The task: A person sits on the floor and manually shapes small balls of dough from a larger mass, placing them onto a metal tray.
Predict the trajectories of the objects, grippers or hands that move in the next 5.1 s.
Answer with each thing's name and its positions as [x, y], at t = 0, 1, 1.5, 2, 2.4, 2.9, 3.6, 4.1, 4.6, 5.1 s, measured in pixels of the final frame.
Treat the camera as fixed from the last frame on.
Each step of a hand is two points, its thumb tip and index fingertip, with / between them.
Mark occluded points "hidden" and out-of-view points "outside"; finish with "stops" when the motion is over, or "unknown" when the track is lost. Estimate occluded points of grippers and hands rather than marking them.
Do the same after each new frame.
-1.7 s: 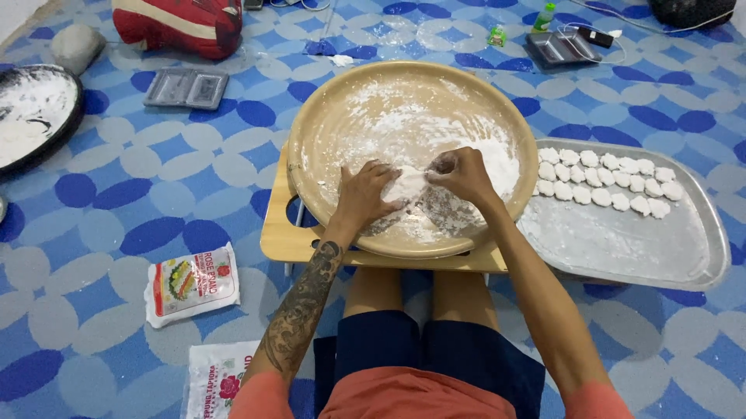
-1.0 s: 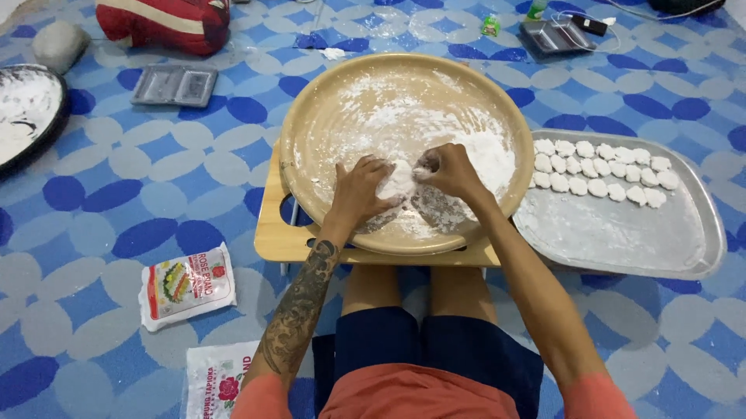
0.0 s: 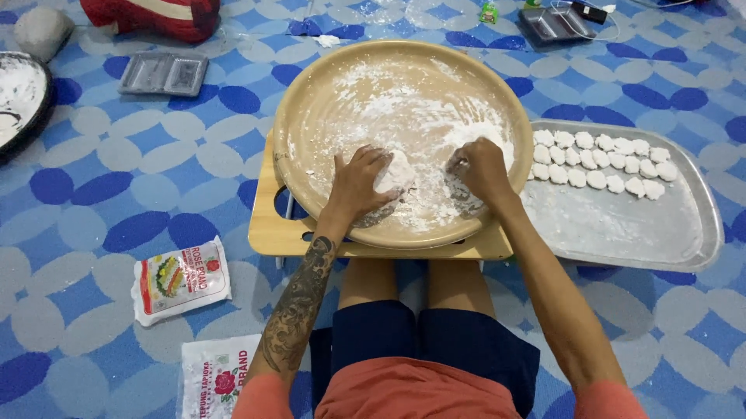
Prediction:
small white dough piece: [459, 165] [447, 162] [444, 157] [443, 159] [454, 180] [440, 165] stops
left hand: [397, 194]/[391, 159] [443, 164]/[441, 155] [441, 161]/[440, 144] [436, 166]/[433, 147] [425, 165]/[427, 148] [437, 173]/[436, 163] [438, 164]/[436, 158] [437, 166]/[434, 158] [443, 170]/[445, 159] [433, 166]/[434, 157]

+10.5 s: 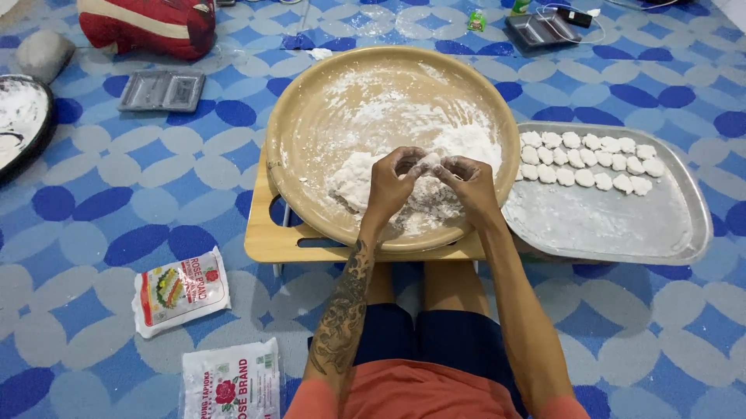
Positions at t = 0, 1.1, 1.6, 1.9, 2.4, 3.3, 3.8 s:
right hand: [432, 171]/[438, 165] [429, 172]/[437, 166] [432, 167]/[442, 156] [439, 164]/[450, 142] [435, 169]/[444, 160] [443, 160]/[445, 158] [434, 164]/[445, 159]

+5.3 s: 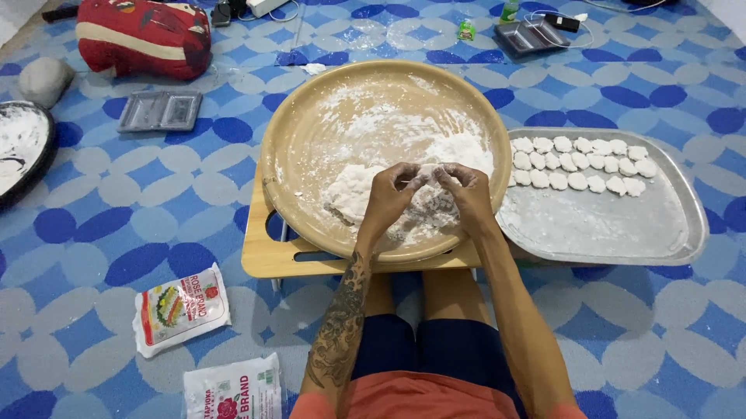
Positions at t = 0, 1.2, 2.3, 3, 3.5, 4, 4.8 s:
small white dough piece: [428, 172] [427, 169] [430, 171] [451, 184] [447, 193] stops
left hand: [427, 181]/[423, 172] [425, 176]/[416, 154] [429, 184]/[414, 156] [403, 164]/[397, 154] stops
right hand: [433, 174]/[434, 173] [429, 175]/[434, 173] [435, 170]/[438, 172] [443, 185]/[448, 176] [445, 201]/[439, 198] [440, 197]/[441, 188] [451, 197]/[442, 192]

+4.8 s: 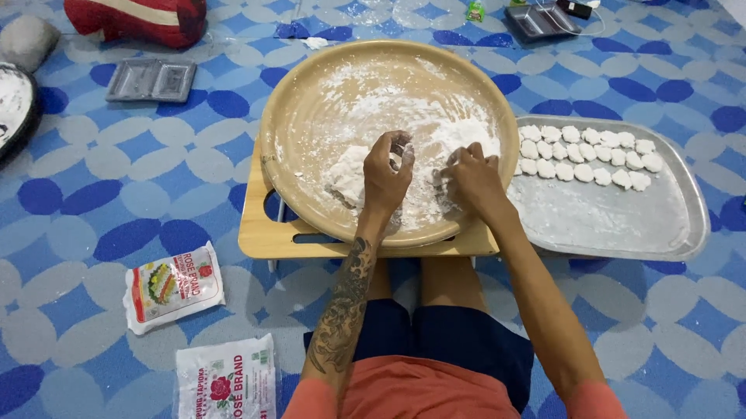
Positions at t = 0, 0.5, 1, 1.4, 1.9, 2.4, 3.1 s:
small white dough piece: [449, 176] [434, 149] [428, 157] [433, 152] [432, 150] [428, 157] [430, 156]
left hand: [410, 148]/[409, 137] [421, 155]/[417, 146] [422, 156]/[421, 152] [432, 165]/[423, 154] [430, 160]/[421, 152] [420, 149]/[421, 149] [430, 162]/[424, 140]
right hand: [456, 185]/[447, 178] [432, 160]/[446, 148] [428, 164]/[435, 160] [439, 157]/[440, 158] [431, 163]/[440, 161] [429, 168]/[437, 163] [433, 163]/[441, 160]

